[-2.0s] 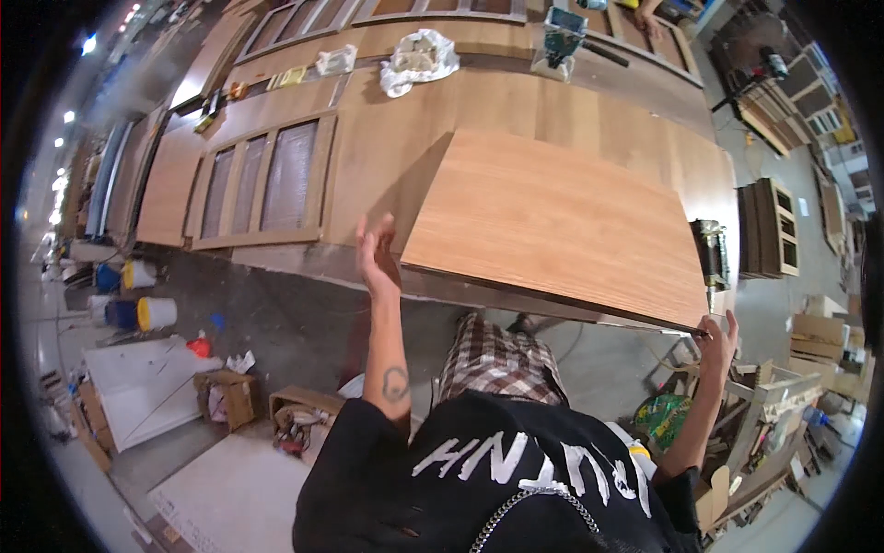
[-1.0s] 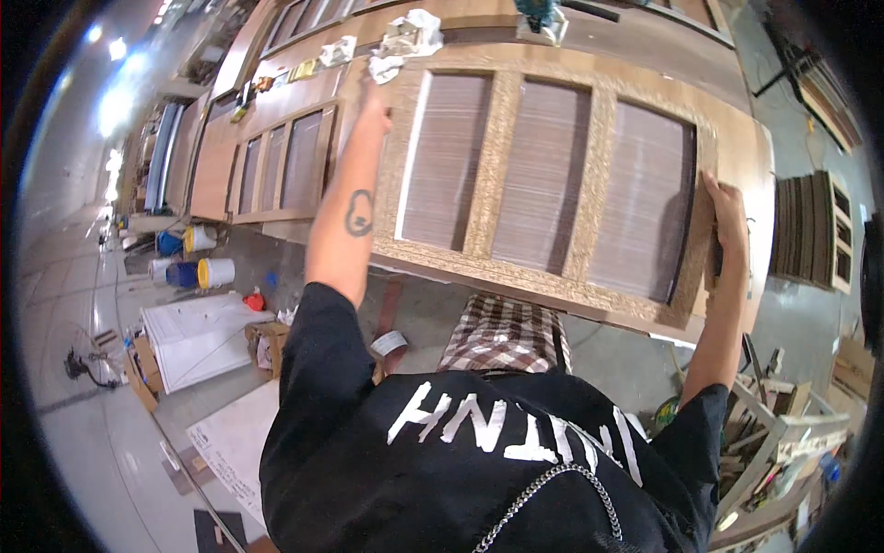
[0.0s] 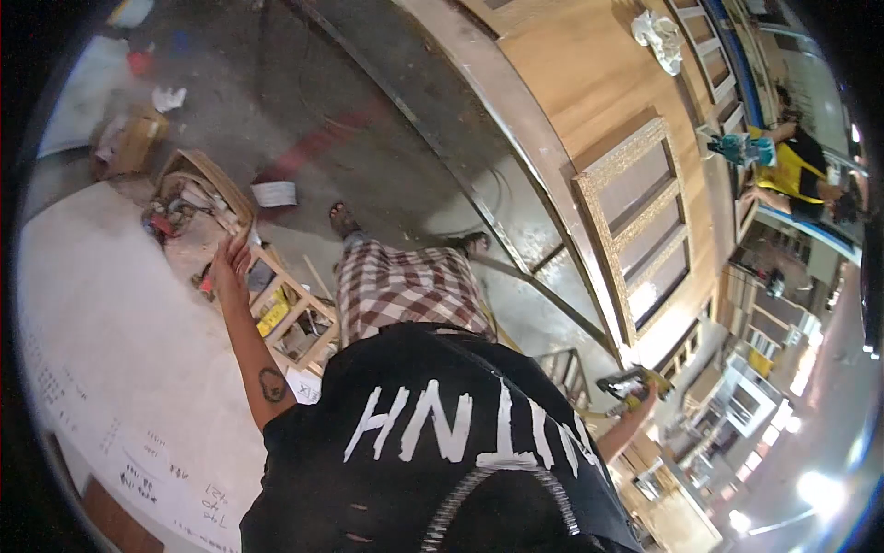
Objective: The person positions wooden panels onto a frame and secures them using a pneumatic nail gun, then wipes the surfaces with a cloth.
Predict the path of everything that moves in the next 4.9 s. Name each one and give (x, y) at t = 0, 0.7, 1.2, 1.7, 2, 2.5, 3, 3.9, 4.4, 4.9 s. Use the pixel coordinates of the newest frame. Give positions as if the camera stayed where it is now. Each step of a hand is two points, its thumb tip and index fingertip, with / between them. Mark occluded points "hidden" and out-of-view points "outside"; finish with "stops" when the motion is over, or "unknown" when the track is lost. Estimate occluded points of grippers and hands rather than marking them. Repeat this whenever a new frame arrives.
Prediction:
yellow pneumatic nail gun: (633, 386) (518, 74) outside outside outside outside outside outside outside hidden
left hand: (225, 238)/(235, 234) (194, 127)/(204, 128) (150, 1)/(156, 6) unknown
right hand: (655, 380)/(644, 382) (538, 85)/(524, 87) outside outside outside outside outside outside outside unknown

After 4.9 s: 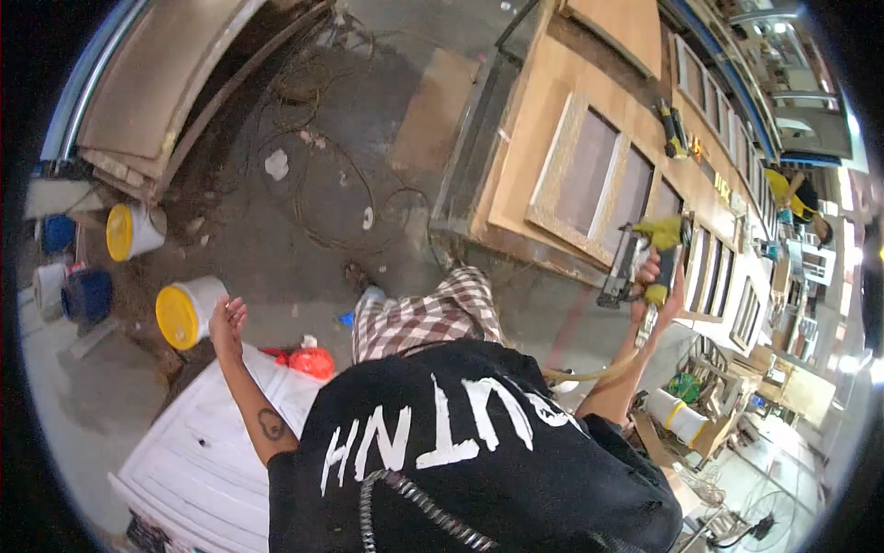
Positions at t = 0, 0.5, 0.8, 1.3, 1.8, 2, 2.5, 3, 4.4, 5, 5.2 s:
yellow pneumatic nail gun: (648, 256) (579, 79) (595, 57) outside hidden hidden hidden hidden hidden hidden hidden
left hand: (218, 296)/(228, 293) (249, 105)/(257, 111) (190, 130)/(197, 142) (308, 42)/(301, 48) unknown
right hand: (682, 273)/(663, 260) (625, 98)/(616, 92) (607, 71)/(603, 83) outside outside outside unknown

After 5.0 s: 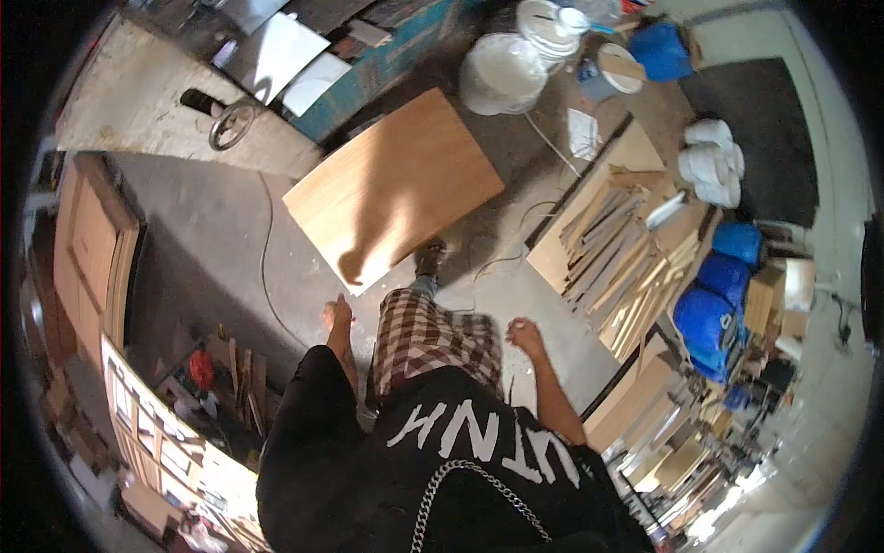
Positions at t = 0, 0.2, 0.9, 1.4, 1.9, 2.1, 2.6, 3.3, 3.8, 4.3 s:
thin wood veneer panels: (391, 189) (391, 189) (385, 199) (386, 218) (379, 220) (374, 206) (371, 217) (378, 218) (385, 217) (386, 219)
left hand: (336, 297)/(336, 310) (332, 291)/(327, 298) (353, 296)/(339, 293) (377, 300)/(386, 298) (342, 223)/(335, 235) (346, 203)/(334, 230) (334, 210)/(330, 248) (336, 212)/(330, 230) (335, 206)/(327, 232) (334, 213)/(327, 238)
right hand: (505, 320)/(507, 318) (509, 239)/(516, 231) (471, 177)/(481, 175) (489, 202)/(489, 200) (501, 176)/(506, 190) (485, 169)/(489, 175) (488, 187)/(484, 182) (484, 175)/(467, 162) (495, 184)/(463, 168) (489, 151)/(466, 138)

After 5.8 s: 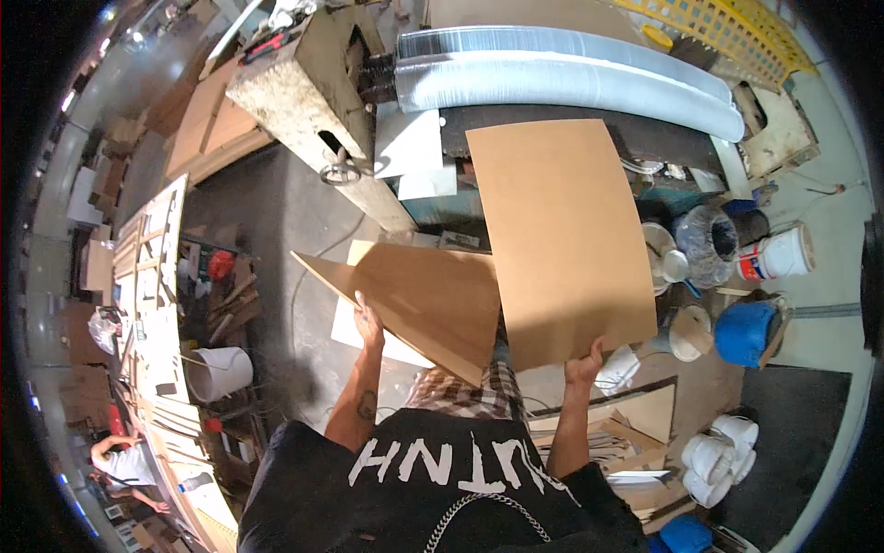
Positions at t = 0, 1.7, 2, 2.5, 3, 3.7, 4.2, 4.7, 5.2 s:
thin wooden panel: (564, 238) (520, 118) hidden hidden hidden hidden hidden hidden hidden
thin wooden panel: hidden hidden hidden (452, 262) (605, 306) (539, 144) (507, 140) (507, 140) hidden
right hand: (599, 337)/(593, 323) (491, 373)/(480, 333) (488, 369)/(480, 331) (490, 305)/(493, 304) (682, 395)/(681, 382) (574, 217)/(570, 222) (488, 363)/(475, 335) (465, 356)/(463, 324) (476, 341)/(476, 312)

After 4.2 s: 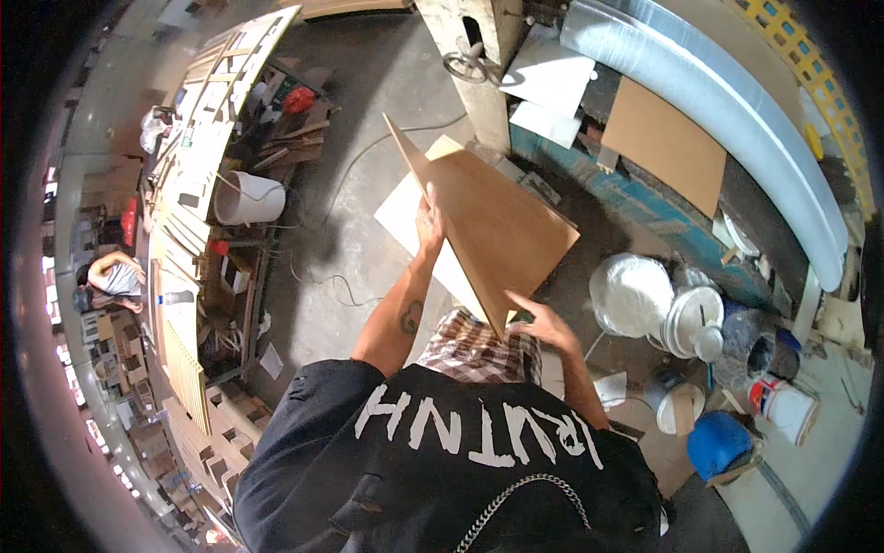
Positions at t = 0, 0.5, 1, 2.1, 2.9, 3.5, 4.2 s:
thin wood veneer panels: (460, 228) (460, 225) (456, 226) (449, 232) (418, 272) (472, 236) (473, 219)
thin wooden panel: hidden hidden (469, 221) (691, 330) (747, 241) (771, 185) (771, 185)
left hand: (433, 189)/(437, 190) (428, 189)/(440, 191) (441, 190)/(429, 186) (417, 204)/(420, 207) (394, 275)/(395, 272) (428, 274)/(446, 275) (338, 393)/(340, 393)
right hand: (510, 325)/(511, 290) (493, 307)/(508, 274) (512, 299)/(527, 270) (656, 428)/(658, 414) (737, 290)/(732, 283) (565, 313)/(560, 310) (458, 304)/(459, 307)

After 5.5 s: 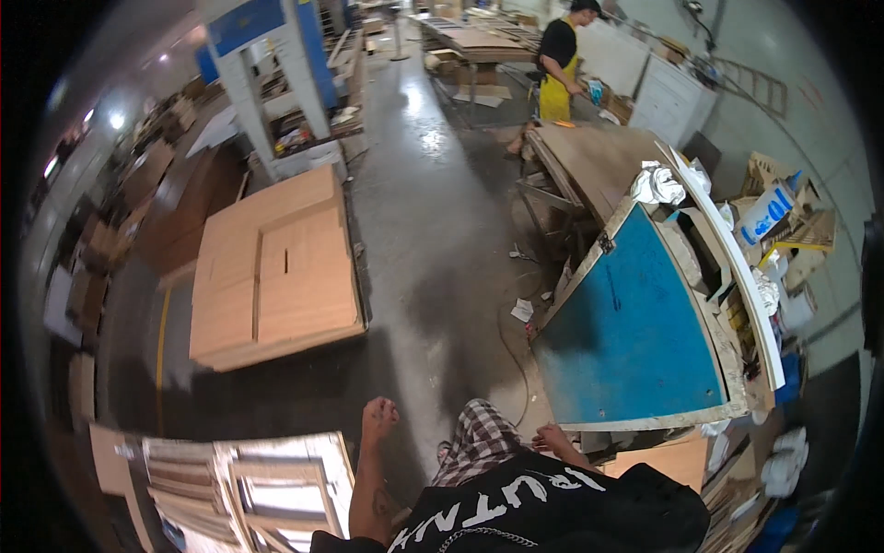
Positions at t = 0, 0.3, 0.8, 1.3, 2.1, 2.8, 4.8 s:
thin wooden panel: hidden (645, 218) (645, 218) (645, 218) (645, 218) (656, 236) (640, 209)
thin wooden panel: (694, 238) (694, 238) (694, 238) (694, 238) (694, 238) (687, 227) (568, 63)
left hand: (390, 403)/(393, 410) (395, 324)/(396, 332) (408, 263)/(407, 269) (461, 150)/(457, 150) (635, 184)/(636, 186) (655, 203)/(658, 204) (545, 55)/(545, 58)
right hand: (535, 432)/(533, 434) (517, 419)/(520, 417) (528, 262)/(525, 265) (520, 258)/(519, 261) (594, 216)/(589, 224) (597, 226)/(594, 229) (614, 216)/(612, 222)

